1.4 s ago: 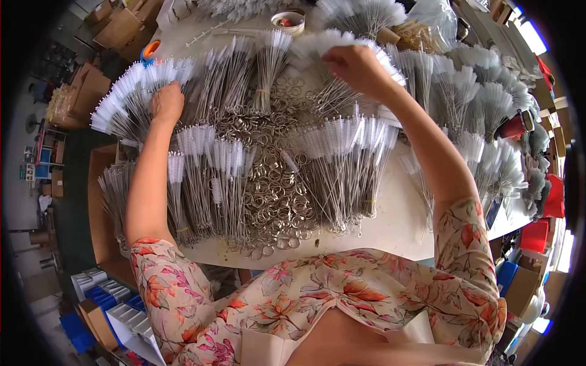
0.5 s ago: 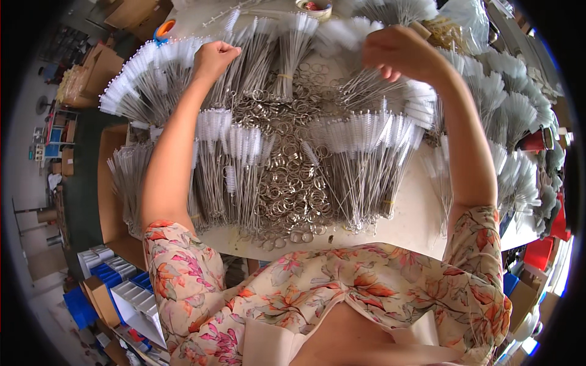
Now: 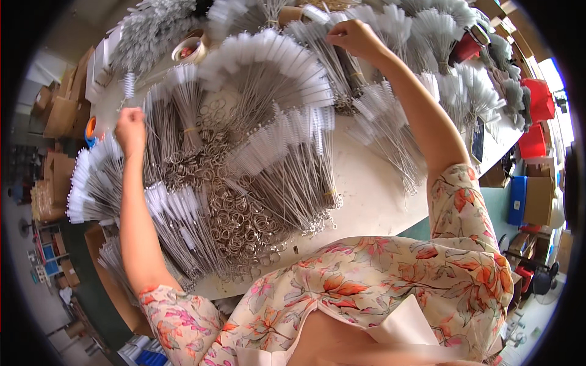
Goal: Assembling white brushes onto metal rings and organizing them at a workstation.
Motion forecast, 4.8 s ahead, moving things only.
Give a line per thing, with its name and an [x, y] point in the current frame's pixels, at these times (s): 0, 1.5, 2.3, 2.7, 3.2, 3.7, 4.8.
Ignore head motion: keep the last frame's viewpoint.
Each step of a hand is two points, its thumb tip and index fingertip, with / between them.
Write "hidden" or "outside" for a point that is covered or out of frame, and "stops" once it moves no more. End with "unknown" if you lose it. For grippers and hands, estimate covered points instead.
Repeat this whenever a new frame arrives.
bunch of white wire brushes: [129, 93] [185, 225] [247, 238] [419, 183] [359, 277] [382, 225] [321, 259]
metal ring: hidden hidden hidden hidden hidden [229, 217] [250, 282]
left hand: [136, 110]/[136, 111] [193, 242]/[204, 236] [277, 190]/[272, 183] [331, 242]/[330, 232] [321, 271]/[317, 266] [226, 217]/[223, 213] [246, 286]/[240, 272]
right hand: [328, 40]/[331, 37] [391, 32]/[397, 29] [312, 181]/[293, 158] [367, 202]/[370, 200] [326, 259]/[330, 267] [331, 229]/[329, 228] [269, 279]/[265, 283]

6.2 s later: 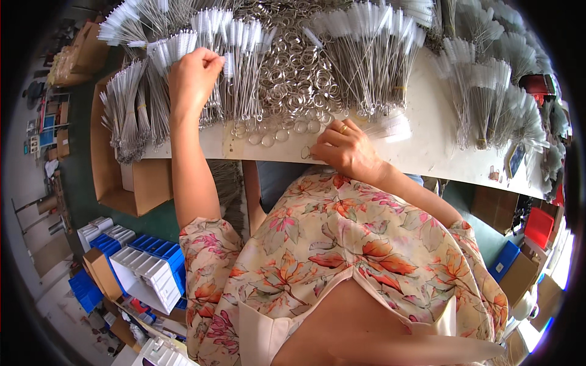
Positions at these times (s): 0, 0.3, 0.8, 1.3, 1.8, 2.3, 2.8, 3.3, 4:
left hand: [224, 60]/[217, 65] [227, 64]/[212, 74] outside [237, 27]/[230, 33] [240, 63]/[233, 65] [233, 59]/[227, 62] [157, 99]/[153, 106] [138, 105]/[138, 110] [196, 27]/[211, 23]
right hand: [327, 155]/[322, 152] [331, 138]/[331, 135] [367, 112]/[369, 109] [387, 46]/[392, 47] [416, 24]/[409, 21] [465, 81]/[469, 83] [519, 101]/[522, 93] [526, 115]/[526, 116] [549, 103]/[547, 101]

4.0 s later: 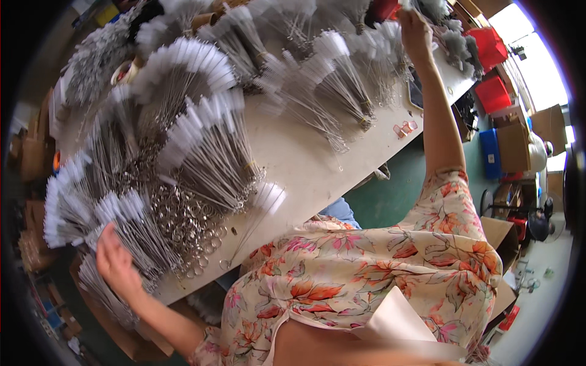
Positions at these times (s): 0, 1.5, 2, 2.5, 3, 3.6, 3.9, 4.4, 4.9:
bunch of white wire brushes: [261, 210] hidden [275, 193] [255, 238] [220, 236] [215, 239] [183, 251] [187, 252] [168, 279]
metal ring: [224, 264] hidden [212, 265] [183, 282] [172, 266] [148, 265] [158, 271] [151, 276] [133, 317]
bunch of thin white brushes: hidden hidden [284, 200] [239, 260] [205, 261] [197, 269] [172, 269] [174, 279] [165, 308]
left hand: [102, 243]/[107, 230] [229, 251]/[213, 244] [213, 261]/[208, 263] [182, 273]/[182, 267] [177, 260]/[162, 247] [147, 261]/[135, 238] [154, 264]/[158, 259] [141, 274]/[143, 257] [120, 312]/[122, 299]
right hand: [389, 12]/[387, 12] [236, 232]/[241, 237] [245, 244]/[241, 242] [204, 255]/[208, 261] [194, 254]/[199, 259] [172, 256]/[164, 246] [185, 262]/[182, 255] [161, 264]/[161, 259] [157, 290]/[150, 283]

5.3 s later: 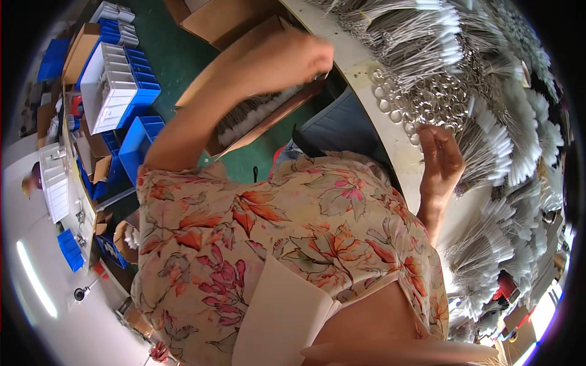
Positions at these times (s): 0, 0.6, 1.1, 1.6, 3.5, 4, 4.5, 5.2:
large fanned bundle of white brushes: [515, 128] [515, 128] [515, 128] [515, 128] [517, 141] [516, 129] [514, 107] [515, 118]
bunch of white wire brushes: hidden hidden hidden hidden [550, 127] [543, 121] [534, 97] [468, 135]
left hand: [324, 66]/[319, 68] [286, 108]/[290, 110] [466, 3]/outside [451, 7]/[442, 2] [531, 146]/[535, 123] [510, 128]/[523, 116] [514, 114]/[519, 91] [483, 135]/[471, 135]
right hand: [423, 134]/[425, 127] [413, 136]/[416, 129] [478, 167]/[480, 160] [523, 121]/[524, 124] [531, 178]/[533, 176] [515, 161]/[522, 156] [531, 162]/[533, 165] [524, 169]/[523, 168]

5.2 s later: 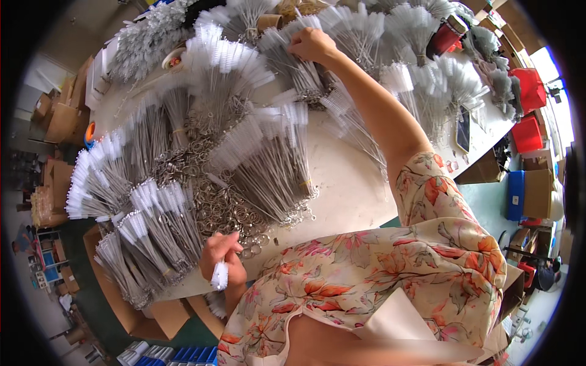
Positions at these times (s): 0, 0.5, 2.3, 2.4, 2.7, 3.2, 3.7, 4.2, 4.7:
bunch of white wire brushes: [221, 272] [154, 237] [208, 246] [226, 249] [343, 199] [353, 243] [351, 201] [298, 220] [229, 243]
metal ring: hidden hidden hidden hidden hidden hidden [215, 201] [223, 227] [221, 247]
left hand: [216, 260]/[230, 230] [173, 251]/[186, 234] [214, 213]/[206, 211] [220, 221]/[212, 222] [297, 230]/[292, 223] [296, 253]/[289, 248] [216, 207]/[212, 209] [211, 246]/[213, 238] [215, 267]/[200, 258]
right hand: [293, 45]/[293, 44] [360, 19]/[370, 19] [226, 203]/[216, 191] [240, 194]/[231, 187] [299, 187]/[296, 197] [305, 247]/[306, 249] [290, 226]/[288, 222] [237, 259]/[232, 258] [227, 268]/[226, 266]

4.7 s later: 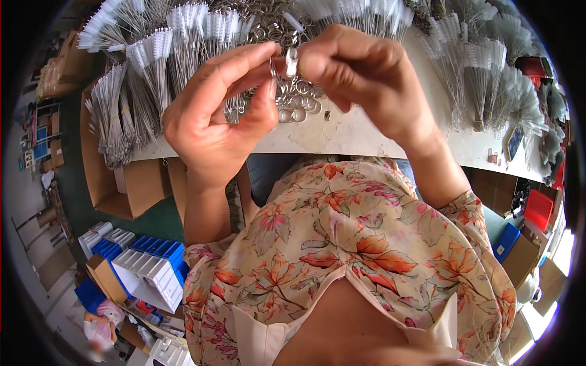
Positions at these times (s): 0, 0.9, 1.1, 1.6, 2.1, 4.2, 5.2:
bunch of white wire brushes: [298, 66] [375, 114] stops
metal ring: [274, 75] [302, 134] stops
bunch of thin white brushes: hidden hidden hidden [119, 88] [119, 90] [363, 132] [470, 143]
left hand: [271, 76]/[264, 42] [210, 47]/[200, 54] [220, 41]/[211, 44] [135, 95]/[126, 105] [131, 100]/[130, 106] [380, 78]/[392, 68] [319, 128]/[305, 116]
right hand: [305, 69]/[298, 73] [319, 91]/[318, 88] [312, 43]/[322, 38] [311, 41]/[321, 45] [464, 50]/[460, 50] [399, 32]/[378, 29] [410, 137]/[411, 137]

